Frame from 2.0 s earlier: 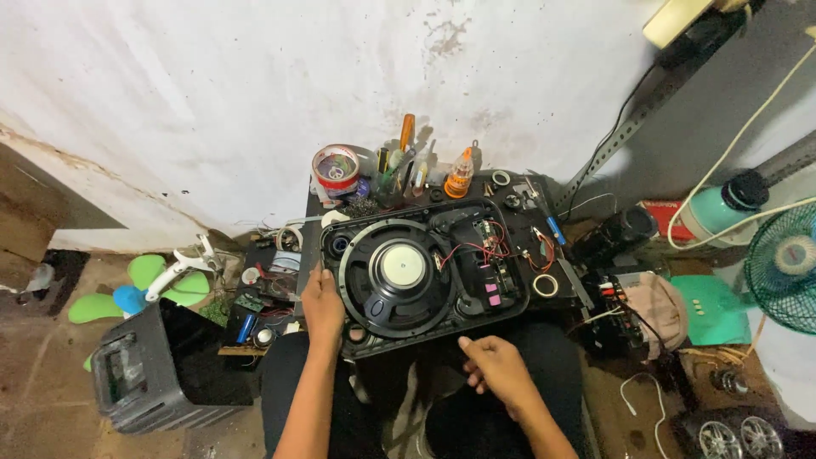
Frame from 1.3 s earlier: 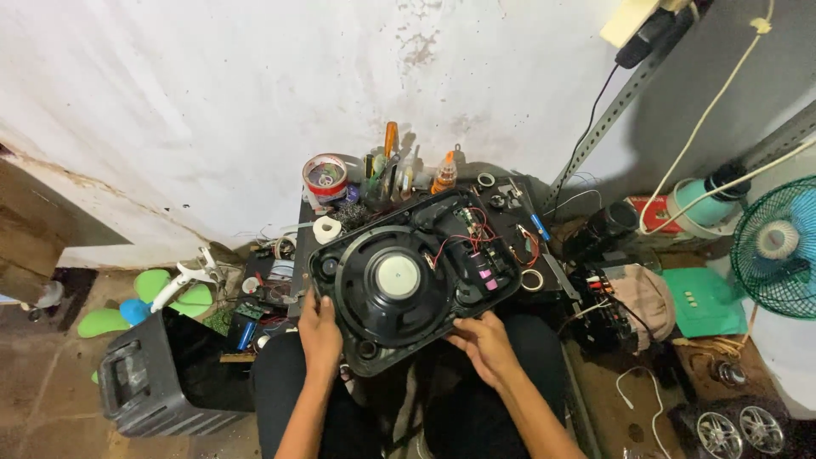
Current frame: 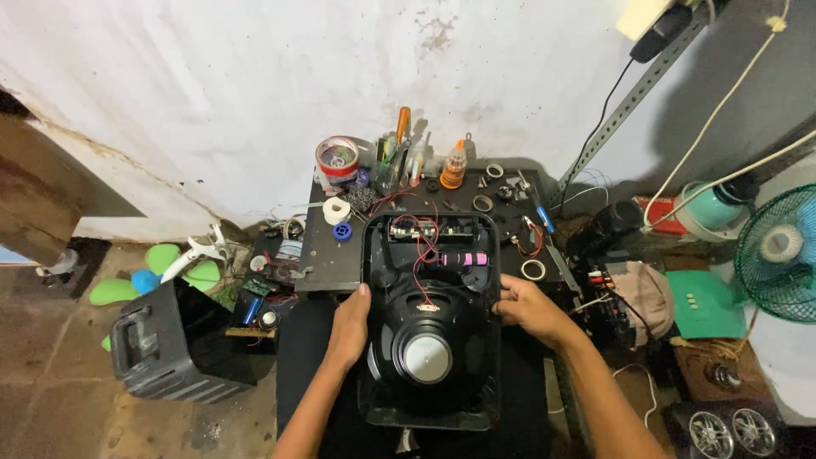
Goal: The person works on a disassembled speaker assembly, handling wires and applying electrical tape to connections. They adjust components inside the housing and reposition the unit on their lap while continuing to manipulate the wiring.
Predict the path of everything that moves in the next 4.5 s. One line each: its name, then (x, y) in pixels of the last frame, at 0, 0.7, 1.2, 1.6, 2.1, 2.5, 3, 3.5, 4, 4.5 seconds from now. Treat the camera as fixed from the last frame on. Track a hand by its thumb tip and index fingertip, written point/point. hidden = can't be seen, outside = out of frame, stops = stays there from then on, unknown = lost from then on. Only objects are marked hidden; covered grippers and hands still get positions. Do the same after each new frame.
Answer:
left hand: (370, 275)/(369, 278) (364, 294)/(367, 293) (367, 295)/(375, 294) (365, 296)/(382, 301) (364, 296)/(382, 318) (364, 299)/(382, 316) (365, 305)/(383, 310) (362, 305)/(380, 302) (364, 308)/(371, 297) (364, 310)/(379, 302)
right hand: (495, 313)/(473, 284) (454, 270)/(451, 250) (457, 270)/(458, 252) (461, 270)/(460, 250) (459, 273)/(458, 252) (462, 273)/(461, 254) (459, 276)/(459, 257) (465, 277)/(461, 254) (485, 276)/(481, 257) (476, 276)/(475, 256)

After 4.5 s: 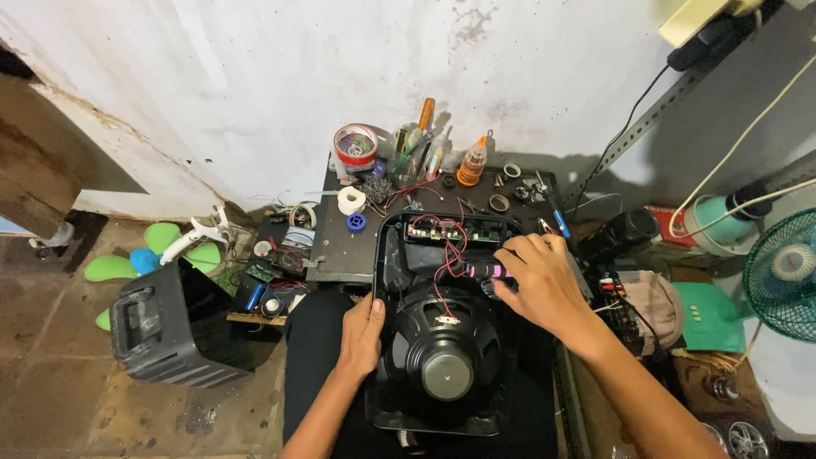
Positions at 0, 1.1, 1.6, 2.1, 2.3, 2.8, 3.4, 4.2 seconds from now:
red and black wire with white connector: (413, 190) (413, 190) (413, 190) (412, 188) (417, 189) (435, 214) (444, 209) (500, 235)
left hand: (374, 304)/(388, 297) (375, 299)/(388, 325) (369, 300)/(394, 317) (369, 302)/(390, 320) (369, 299)/(386, 324) (369, 301)/(392, 314) (368, 308)/(382, 295) (372, 301)/(386, 323)
right hand: (495, 277)/(496, 257) (494, 278)/(493, 256) (508, 233)/(501, 218) (433, 192)/(434, 180) (447, 187)/(437, 170) (449, 208)/(439, 198) (461, 201)/(455, 198) (522, 223)/(517, 217)

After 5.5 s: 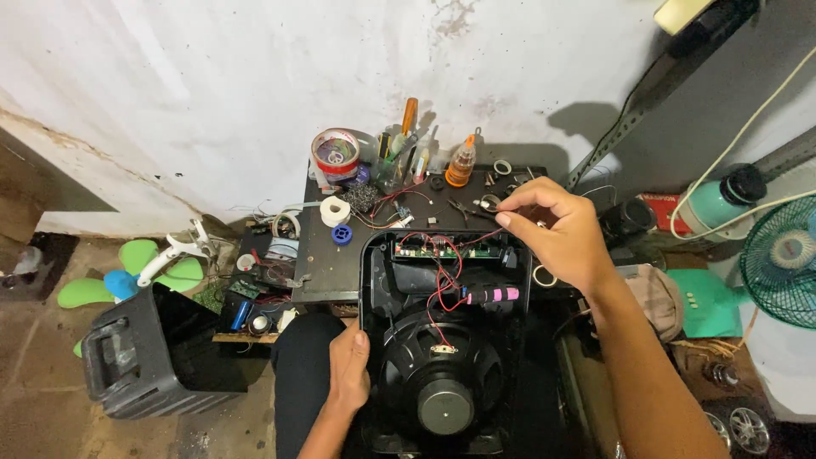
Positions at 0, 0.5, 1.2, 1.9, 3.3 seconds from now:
red and black wire with white connector: (485, 236) (483, 243) (484, 241) (412, 258) (446, 242)
left hand: (359, 334)/(368, 356) (361, 331)/(372, 355) (359, 332)/(376, 351) (357, 329)/(384, 341) (357, 337)/(384, 343)
right hand: (501, 216)/(501, 212) (497, 231)/(498, 226) (501, 229)/(503, 227) (425, 251)/(421, 255) (470, 237)/(456, 239)

